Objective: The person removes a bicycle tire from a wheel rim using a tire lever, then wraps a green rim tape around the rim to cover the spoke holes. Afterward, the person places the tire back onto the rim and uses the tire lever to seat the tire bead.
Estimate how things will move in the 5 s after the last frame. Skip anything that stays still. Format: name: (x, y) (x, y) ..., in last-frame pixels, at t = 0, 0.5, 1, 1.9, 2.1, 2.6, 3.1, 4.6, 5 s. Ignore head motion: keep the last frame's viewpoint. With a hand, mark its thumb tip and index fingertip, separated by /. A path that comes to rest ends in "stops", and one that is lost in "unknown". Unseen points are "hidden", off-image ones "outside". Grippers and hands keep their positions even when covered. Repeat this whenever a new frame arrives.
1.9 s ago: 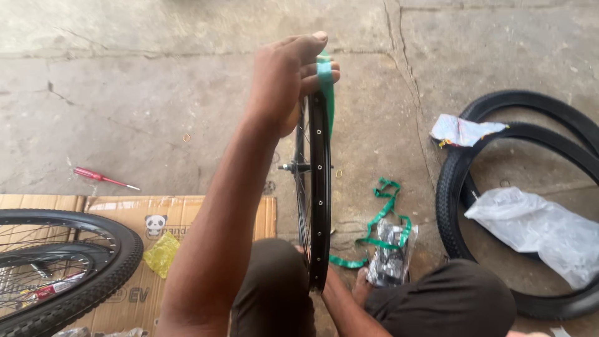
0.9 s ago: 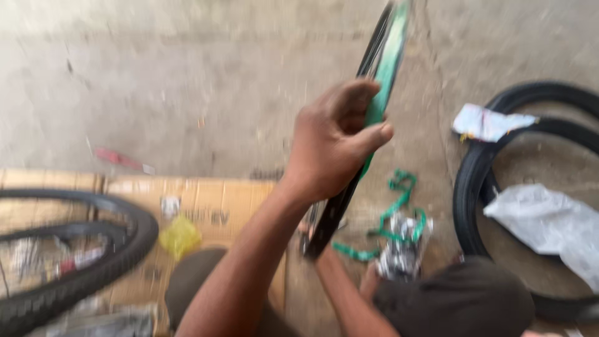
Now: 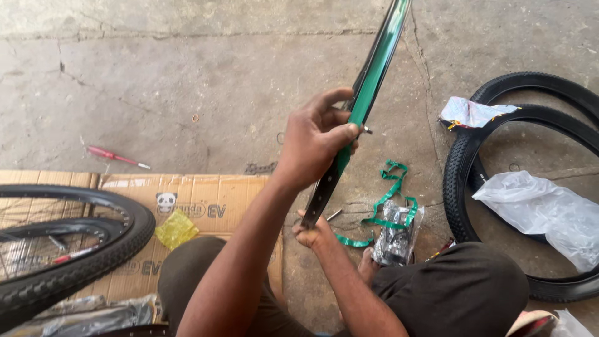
black spoked bicycle wheel rim: (360, 110) (351, 107) (339, 100) (297, 81) (299, 87) (302, 85) (298, 82) (310, 108) (321, 115)
green rim tape loop: (364, 101) (353, 99) (345, 100) (293, 87) (297, 90) (298, 89) (286, 75) hidden hidden
black knobby bicycle tire: (537, 202) (537, 202) (537, 202) (537, 202) (537, 202) (537, 202) (537, 202) (537, 202) (550, 194)
left hand: (350, 129)/(348, 95) (347, 131)/(340, 98) (344, 124)/(337, 88) (285, 79)/(277, 52) (298, 97)/(293, 69) (298, 83)/(298, 71) (285, 78)/(279, 63) (292, 150)/(254, 156) (320, 182)/(291, 186)
right hand: (295, 205)/(304, 209) (303, 202)/(306, 205) (319, 195)/(320, 200) (328, 161)/(326, 152) (329, 156)/(328, 151) (322, 153)/(322, 144) (319, 149)/(321, 145) (374, 149)/(370, 136) (438, 175)/(459, 163)

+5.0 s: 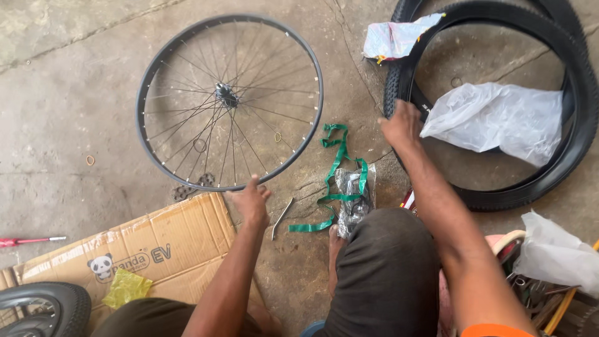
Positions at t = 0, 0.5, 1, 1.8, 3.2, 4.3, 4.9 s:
black spoked bicycle wheel rim: (228, 101) (229, 101) (235, 123) (230, 127) (244, 128) stops
black knobby bicycle tire: (491, 105) (513, 120) (405, 127) (204, 140) (207, 114) (208, 118) (211, 118)
left hand: (257, 177)/(230, 190) (272, 184)/(267, 165) (285, 198)/(282, 188) (15, 127)/(8, 141) (154, 173)/(127, 173) (151, 171)/(124, 169) (151, 170)/(125, 167)
right hand: (377, 120)/(394, 100) (416, 127)/(446, 110) unknown

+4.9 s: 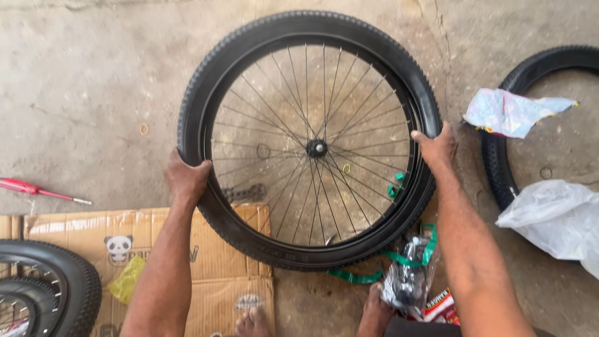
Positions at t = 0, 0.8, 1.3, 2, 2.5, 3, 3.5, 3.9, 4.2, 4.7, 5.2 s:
black knobby bicycle tire: (310, 140) (309, 149) (317, 151) (326, 149) (323, 148) (316, 147) (320, 146) (319, 149) (315, 150) (310, 148) (312, 145)
metal tire lever: (330, 240) (330, 240) (330, 240) (330, 240) (330, 240) (330, 240) (330, 240) (330, 240) (320, 260) (301, 295) (275, 253)
left hand: (207, 161)/(181, 149) (220, 193)/(176, 185) (235, 212)/(200, 212) (239, 213)/(196, 210) (234, 202)/(193, 195) (229, 199)/(194, 189) (226, 188)/(180, 184) (226, 194)/(189, 187) (227, 197)/(194, 193) (233, 203)/(187, 196) (228, 193)/(192, 187)
right hand: (413, 134)/(445, 121) (412, 141)/(439, 133) (406, 152)/(441, 145) (260, 231)/(262, 229) (248, 214)/(249, 213) (245, 216)/(246, 213) (245, 212)/(241, 205) (310, 262)/(300, 253) (329, 268)/(324, 247) (311, 299)/(308, 295) (274, 255)/(262, 253)

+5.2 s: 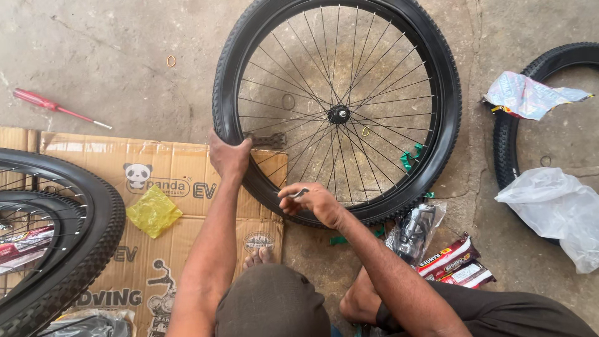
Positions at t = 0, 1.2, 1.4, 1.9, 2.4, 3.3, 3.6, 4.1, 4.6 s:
black knobby bicycle tire: (337, 103) (341, 104) (342, 108) (334, 108) (325, 105) (331, 100) (325, 103) stops
metal tire lever: (298, 194) (258, 147) (251, 139) (308, 148) (403, 164) (485, 88) (475, 95) (469, 96) (455, 109)
left hand: (248, 139)/(212, 128) (240, 142)/(225, 138) (241, 144)/(223, 139) (246, 149)/(218, 147) (239, 124)/(194, 111) (227, 118)/(201, 106) (222, 119)/(196, 105) (229, 117)/(200, 101) (229, 120)/(200, 102)
right hand: (292, 198)/(279, 197) (264, 166)/(266, 164) (261, 149)/(256, 148) (310, 160)/(313, 162) (402, 170)/(396, 165) (472, 95)/(472, 92) (463, 100)/(462, 96) (462, 98)/(456, 102) (453, 114)/(460, 107)

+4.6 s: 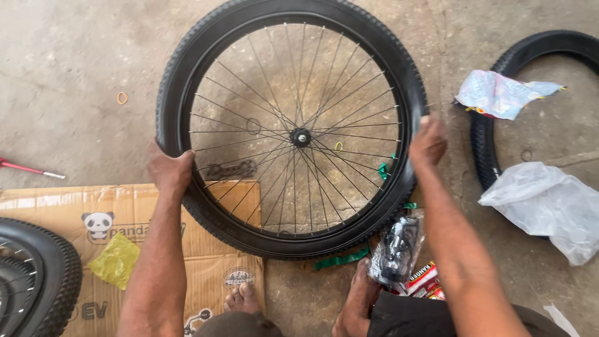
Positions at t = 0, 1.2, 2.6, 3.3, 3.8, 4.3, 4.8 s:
black knobby bicycle tire: (292, 126) (290, 131) (299, 123) (298, 126) (302, 132) stops
metal tire lever: (427, 114) (377, 191) (216, 202) (215, 208) (247, 224) (238, 240) (230, 251)
left hand: (192, 152)/(159, 137) (200, 157)/(154, 149) (200, 182)/(166, 166) (204, 180)/(171, 171) (219, 212)/(176, 209) (220, 217)/(183, 205) (220, 212)/(177, 204)
right hand: (426, 119)/(433, 110) (379, 196)/(383, 181) (213, 201)/(212, 210) (216, 221)/(224, 225) (254, 225)/(254, 230) (237, 248)/(240, 250) (232, 268)/(233, 267)

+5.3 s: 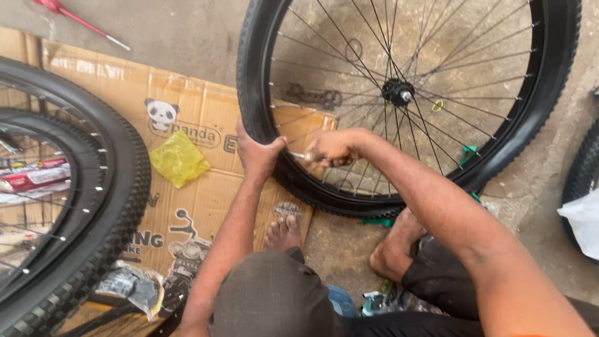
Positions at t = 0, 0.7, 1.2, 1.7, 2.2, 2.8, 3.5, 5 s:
black knobby bicycle tire: (407, 73) (400, 74) (399, 75) (399, 78) (385, 78) (386, 72) (404, 73) (396, 77)
metal tire lever: (299, 155) (273, 167) (328, 182) (328, 188) (285, 209) (295, 167) (288, 153) (322, 179)
left hand: (284, 136)/(244, 112) (283, 136)/(256, 121) (282, 133)/(255, 119) (281, 133)/(254, 119) (286, 130)/(235, 118) (279, 121)/(229, 107) (275, 134)/(243, 114) (279, 130)/(246, 112)
right hand: (309, 159)/(307, 166) (269, 181)/(271, 186) (338, 183)/(341, 185) (333, 197)/(343, 196) (278, 214)/(279, 218) (302, 182)/(299, 179) (293, 164)/(301, 166) (328, 196)/(328, 196)

